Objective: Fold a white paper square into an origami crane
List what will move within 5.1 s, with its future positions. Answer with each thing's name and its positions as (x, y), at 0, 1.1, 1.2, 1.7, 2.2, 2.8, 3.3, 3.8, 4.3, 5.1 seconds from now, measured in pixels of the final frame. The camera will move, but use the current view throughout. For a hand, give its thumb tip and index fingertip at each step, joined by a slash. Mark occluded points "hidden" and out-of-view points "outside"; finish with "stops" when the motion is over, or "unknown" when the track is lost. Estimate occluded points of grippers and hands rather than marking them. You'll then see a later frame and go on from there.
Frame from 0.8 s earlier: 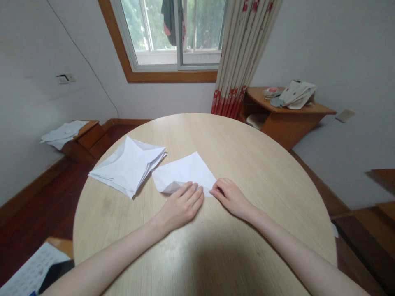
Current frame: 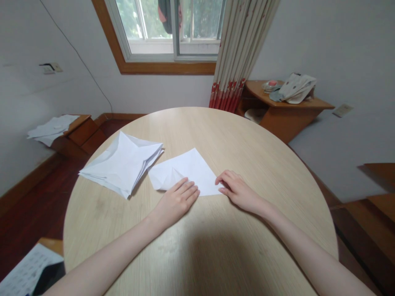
white paper square: (187, 172) (187, 173) (186, 173) (187, 172) (187, 172) (192, 170) (197, 171) (198, 172) (198, 172) (192, 170)
right hand: (220, 187)/(217, 186) (215, 192)/(208, 195) (210, 199)/(200, 200) (205, 203)/(193, 198) (214, 199)/(200, 199) (218, 198)/(207, 201) (223, 199)/(214, 205) (232, 205)/(225, 211) (232, 197)/(224, 206) (210, 198)/(199, 188)

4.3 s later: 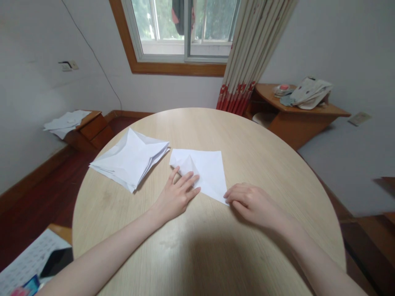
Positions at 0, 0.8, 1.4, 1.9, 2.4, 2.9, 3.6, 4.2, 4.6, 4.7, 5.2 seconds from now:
white paper square: (202, 172) (197, 170) (206, 173) (212, 180) (215, 182) (215, 181) (214, 180) (214, 174) stops
left hand: (192, 193)/(200, 189) (199, 196)/(201, 188) (194, 191)/(194, 179) (189, 188)/(195, 179) (184, 188)/(192, 187) (193, 210)/(190, 190) (194, 203)/(190, 195) (192, 194)/(191, 194) (192, 192)/(189, 195) (192, 192)/(189, 194) (192, 189)/(187, 190)
right hand: (235, 200)/(226, 208) (213, 199)/(202, 188) (212, 200)/(205, 192) (212, 212)/(200, 208) (210, 224)/(197, 202) (208, 227)/(203, 188) (216, 221)/(205, 190) (229, 195)/(225, 199) (227, 177)/(231, 186) (227, 176)/(236, 187) (231, 176)/(232, 174)

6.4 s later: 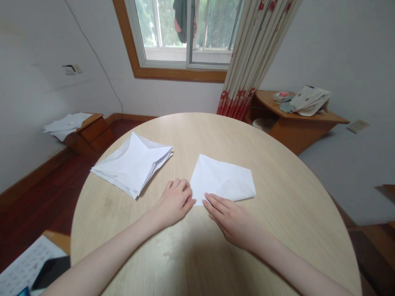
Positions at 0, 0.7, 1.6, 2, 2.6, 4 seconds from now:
white paper square: (220, 181) (219, 181) (219, 182) (218, 181) (219, 178) (211, 179)
left hand: (195, 199)/(190, 201) (196, 203)/(188, 203) (176, 203)/(178, 198) (191, 203)/(187, 200) (194, 202)/(202, 209) (203, 218)/(210, 215)
right hand: (215, 214)/(202, 203) (215, 216)/(204, 205) (215, 216)/(204, 205) (218, 214)/(203, 205) (218, 201)/(213, 203) (226, 193)/(231, 167)

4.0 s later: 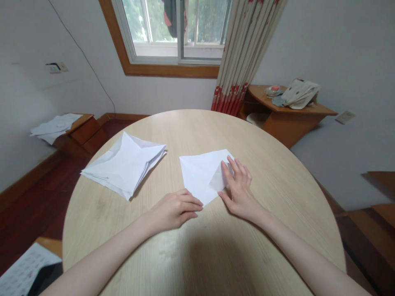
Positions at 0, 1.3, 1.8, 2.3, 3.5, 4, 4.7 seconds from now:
white paper square: (205, 176) (204, 176) (205, 173) (206, 178) (198, 177) (197, 174) (196, 179)
left hand: (198, 215)/(205, 211) (193, 210)/(202, 192) (191, 207)/(203, 197) (189, 210)/(202, 202) (189, 202)/(199, 198) (195, 203)/(194, 183) (195, 211)/(199, 204)
right hand: (221, 188)/(223, 163) (221, 185)/(238, 159) (228, 189)/(222, 188) (214, 198)/(207, 184) (211, 206)/(205, 195) (215, 198)/(210, 200) (217, 203)/(213, 207)

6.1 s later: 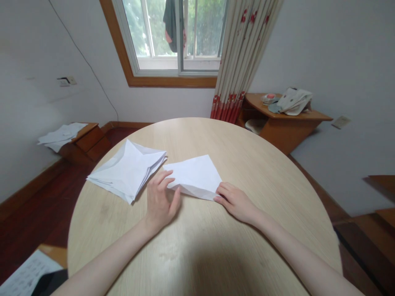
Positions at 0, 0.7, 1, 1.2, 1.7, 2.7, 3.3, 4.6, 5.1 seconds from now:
white paper square: (193, 178) (190, 177) (190, 178) (188, 180) (189, 181) (187, 182) (189, 181) (179, 207) (178, 207)
left hand: (178, 188)/(177, 181) (200, 199)/(206, 192) (199, 196)/(200, 195) (195, 194)/(196, 197) (197, 195)/(195, 199) (199, 194)/(195, 197) (193, 195)/(196, 194) (191, 223)/(187, 220) (196, 225)/(188, 218)
right hand: (214, 196)/(217, 201) (211, 198)/(212, 196) (211, 200)/(213, 200) (213, 205)/(217, 208) (214, 204)/(215, 210) (214, 202)/(216, 209) (216, 205)/(217, 210) (222, 224)/(219, 229) (209, 225)/(217, 225)

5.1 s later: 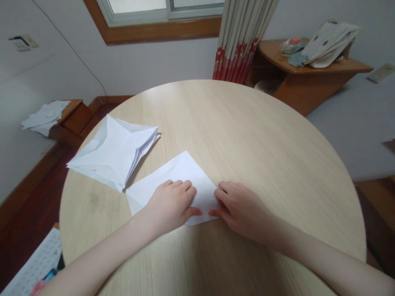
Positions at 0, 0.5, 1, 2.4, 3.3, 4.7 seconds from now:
white paper square: (177, 190) (177, 190) (179, 190) (177, 190) (178, 189) (197, 163)
left hand: (198, 208)/(189, 201) (199, 210)/(186, 202) (199, 210)/(186, 202) (188, 199)/(187, 204) (200, 221)/(187, 205) (195, 196)/(196, 196)
right hand: (212, 207)/(222, 207) (225, 206)/(232, 206) (242, 207)/(250, 203) (210, 215)/(224, 224) (224, 187)/(231, 198) (227, 172)/(215, 159)

